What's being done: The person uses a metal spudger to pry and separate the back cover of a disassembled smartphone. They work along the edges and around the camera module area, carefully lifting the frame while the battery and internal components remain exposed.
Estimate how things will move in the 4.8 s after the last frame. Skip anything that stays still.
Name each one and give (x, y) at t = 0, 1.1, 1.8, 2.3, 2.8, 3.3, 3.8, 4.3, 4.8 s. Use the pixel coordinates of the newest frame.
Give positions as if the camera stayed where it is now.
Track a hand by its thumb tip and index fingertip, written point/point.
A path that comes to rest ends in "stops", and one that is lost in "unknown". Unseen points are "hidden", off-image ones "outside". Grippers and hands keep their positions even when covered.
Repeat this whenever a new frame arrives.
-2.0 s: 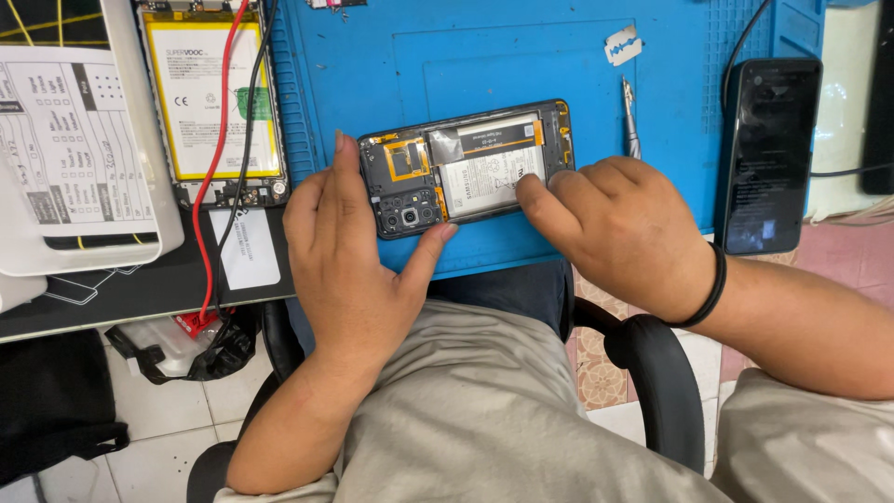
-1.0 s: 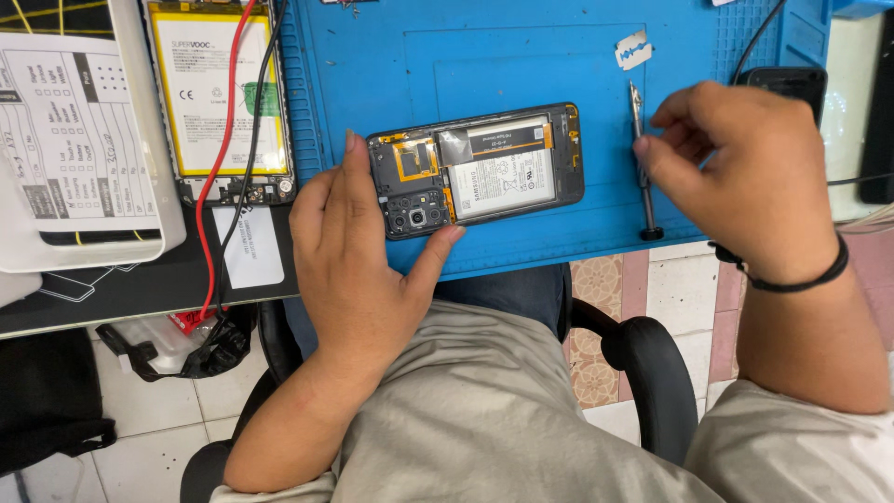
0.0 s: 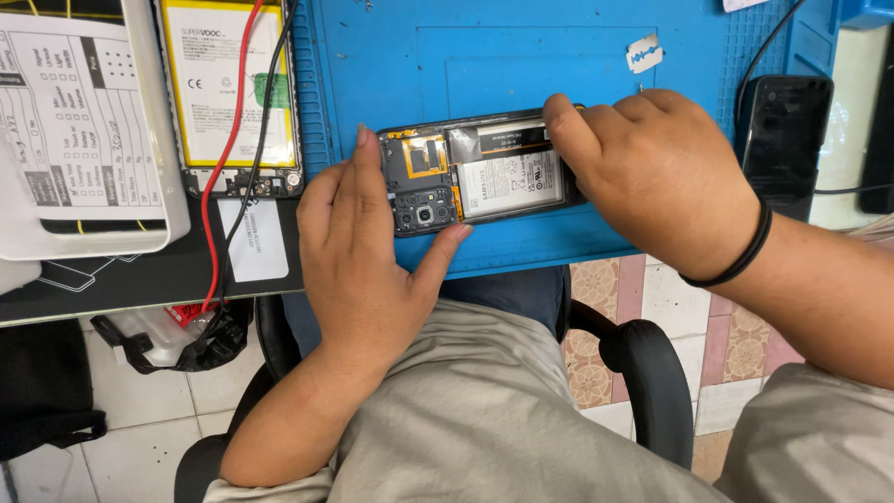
opened smartphone with exposed white battery: (483, 170) (488, 168) (490, 168) (494, 169) (491, 168) (489, 167) (464, 179) (486, 167) (447, 195)
metal screwdriver-like spudger: (658, 155) (658, 155) (712, 97) (506, 163) (395, 132) (394, 130) (424, 87) (449, 49) (366, 95)
left hand: (463, 230)/(364, 136) (467, 228)/(368, 134) (463, 231)/(344, 130) (466, 231)/(349, 134) (464, 233)/(346, 133) (463, 234)/(350, 136) (458, 234)/(342, 134) (462, 230)/(340, 134) (464, 231)/(335, 132)
right hand: (588, 152)/(561, 102) (678, 102)/(667, 44) (718, 149)/(738, 131) (617, 155)/(608, 124) (493, 111)/(489, 96) (491, 115)/(486, 96) (446, 151)/(414, 121) (514, 34)/(494, 10) (437, 132)/(403, 100)

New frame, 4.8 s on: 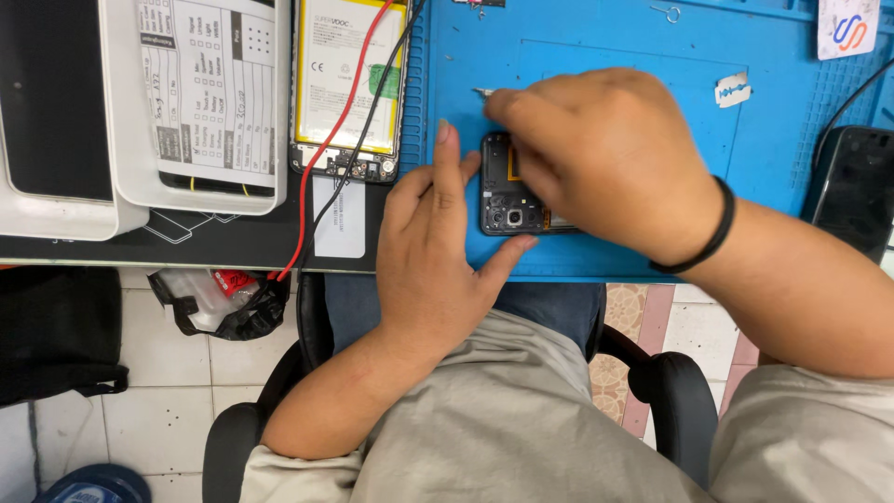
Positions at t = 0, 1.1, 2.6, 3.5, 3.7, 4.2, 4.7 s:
opened smartphone with exposed white battery: (528, 203) (573, 190) (514, 217) (519, 206) (511, 213) (571, 192) (575, 185)
metal screwdriver-like spudger: (486, 94) (486, 94) (486, 94) (486, 94) (486, 94) (486, 94) (555, 111)
right hand: (526, 142)/(506, 107) (528, 83)/(501, 25) (477, 162)/(463, 120) (513, 162)/(487, 107) (501, 180)/(467, 111) (513, 95)/(487, 29) (587, 129)/(577, 88)

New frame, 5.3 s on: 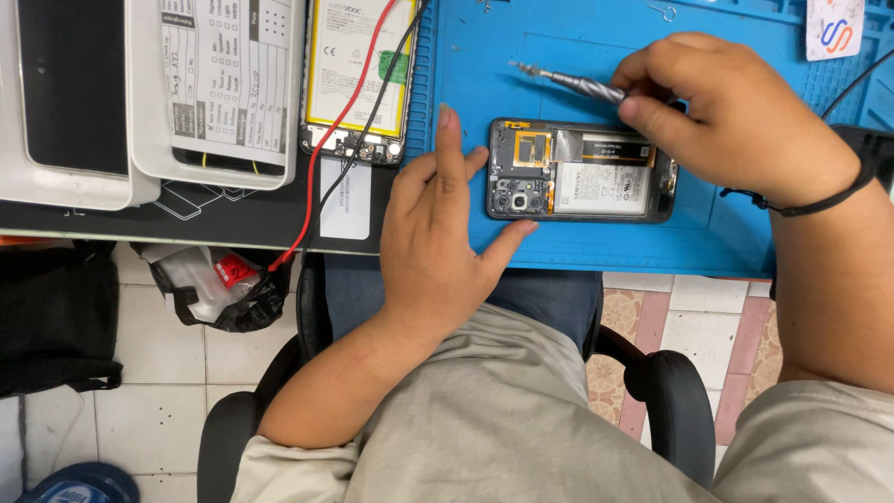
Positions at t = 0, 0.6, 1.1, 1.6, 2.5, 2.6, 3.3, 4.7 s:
opened smartphone with exposed white battery: (583, 170) (581, 175) (579, 171) (574, 170) (530, 178) (544, 172) (552, 171) (575, 171)
metal screwdriver-like spudger: (594, 88) (538, 119) (588, 176) (567, 176) (557, 178) (556, 178) (549, 172) (576, 192)
right hand: (625, 113)/(621, 85) (582, 128)/(573, 102) (629, 169)/(633, 156) (603, 176)/(609, 159) (560, 204)/(523, 156) (565, 196)/(558, 165) (564, 181)/(565, 150) (588, 193)/(599, 169)

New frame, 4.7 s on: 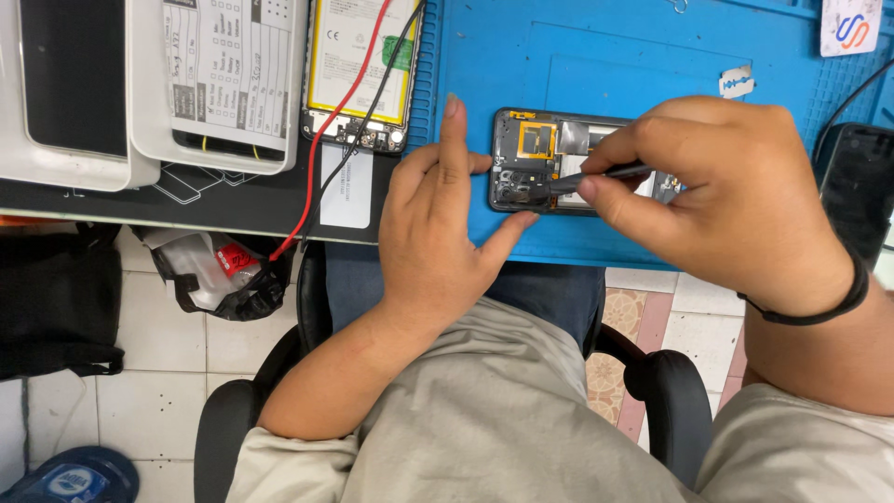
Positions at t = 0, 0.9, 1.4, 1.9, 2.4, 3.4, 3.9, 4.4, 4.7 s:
opened smartphone with exposed white battery: (580, 162) (519, 157) (517, 163) (530, 165) (530, 161) (580, 164) (580, 164) (587, 167) (591, 167)
metal screwdriver-like spudger: (580, 182) hidden hidden hidden hidden (578, 177) (577, 178) (583, 168) (598, 154)
left hand: (531, 217)/(453, 102) (534, 206)/(454, 99) (527, 212)/(452, 104) (526, 212)/(458, 101) (535, 218)/(455, 105) (535, 221)/(463, 107) (535, 219)/(463, 106) (523, 216)/(473, 107) (501, 213)/(543, 134)
right hand: (592, 185)/(604, 160) (548, 216)/(544, 164) (544, 216)/(542, 168) (559, 222)/(537, 154) (560, 225)/(550, 189) (595, 184)/(597, 161) (592, 185)/(596, 163) (607, 168)/(621, 148) (618, 152)/(635, 143)

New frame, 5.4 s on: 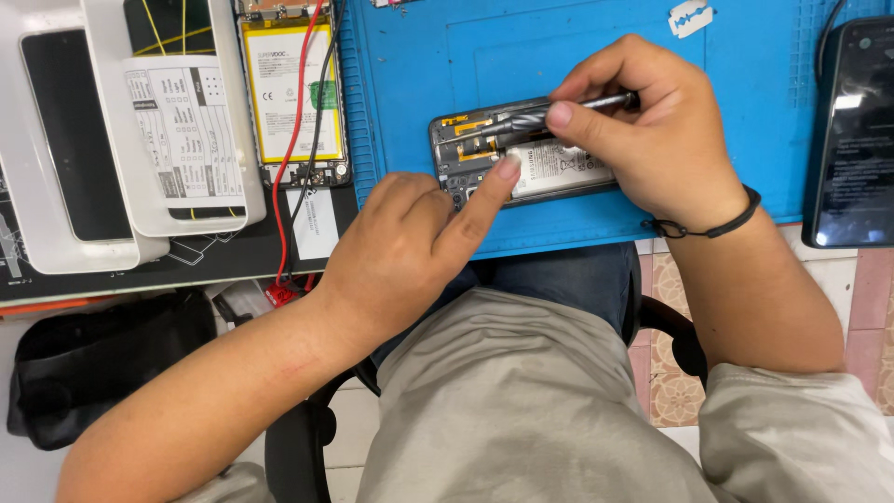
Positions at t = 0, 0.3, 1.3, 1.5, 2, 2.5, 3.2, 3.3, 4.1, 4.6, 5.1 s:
metal screwdriver-like spudger: (534, 122) (532, 125) (528, 129) (527, 130) (527, 139) (521, 138) (557, 144) (558, 152) (574, 150) stops
left hand: (453, 213)/(508, 160) (454, 210)/(503, 149) (454, 218)/(515, 166) (462, 217)/(524, 167) (425, 176)/(396, 88) (419, 194)/(354, 99) (439, 212)/(406, 125) (438, 214)/(426, 109) (442, 199)/(483, 51) (450, 197)/(500, 55) (433, 192)/(509, 70)
right hand: (555, 116)/(573, 100) (549, 125)/(565, 102) (546, 127)/(559, 105) (547, 127)/(559, 105) (539, 127)/(552, 118) (538, 124)/(554, 117) (575, 132)/(599, 118) (572, 136)/(595, 126) (590, 140)/(614, 136) (589, 143)/(613, 136) (587, 147)/(611, 138)

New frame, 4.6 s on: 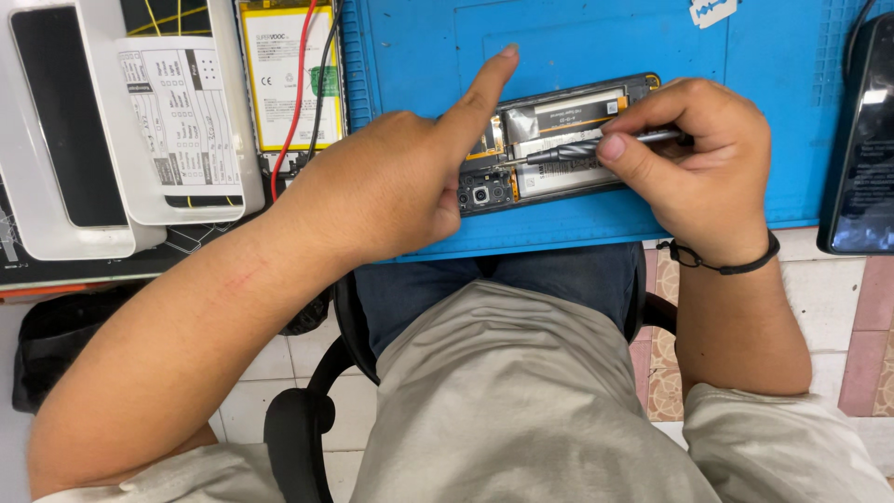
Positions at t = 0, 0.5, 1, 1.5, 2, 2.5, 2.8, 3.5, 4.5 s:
metal screwdriver-like spudger: (584, 149) (586, 152) (582, 148) (576, 151) (583, 155) (580, 156) (579, 177) (536, 193) (523, 196)
left hand: (451, 196)/(507, 45) (433, 190)/(515, 61) (440, 197)/(523, 57) (449, 198)/(524, 72) (448, 216)/(517, 76) (481, 235)/(471, 74) (509, 226)/(433, 89) (510, 210)/(405, 89) (507, 210)/(394, 94)
right hand: (599, 140)/(626, 133) (598, 145)/(624, 134) (593, 143)/(622, 135) (591, 151)/(615, 141) (591, 153)/(615, 136) (594, 146)/(619, 135) (586, 168)/(614, 152) (567, 194)/(579, 183) (559, 188)/(567, 181)

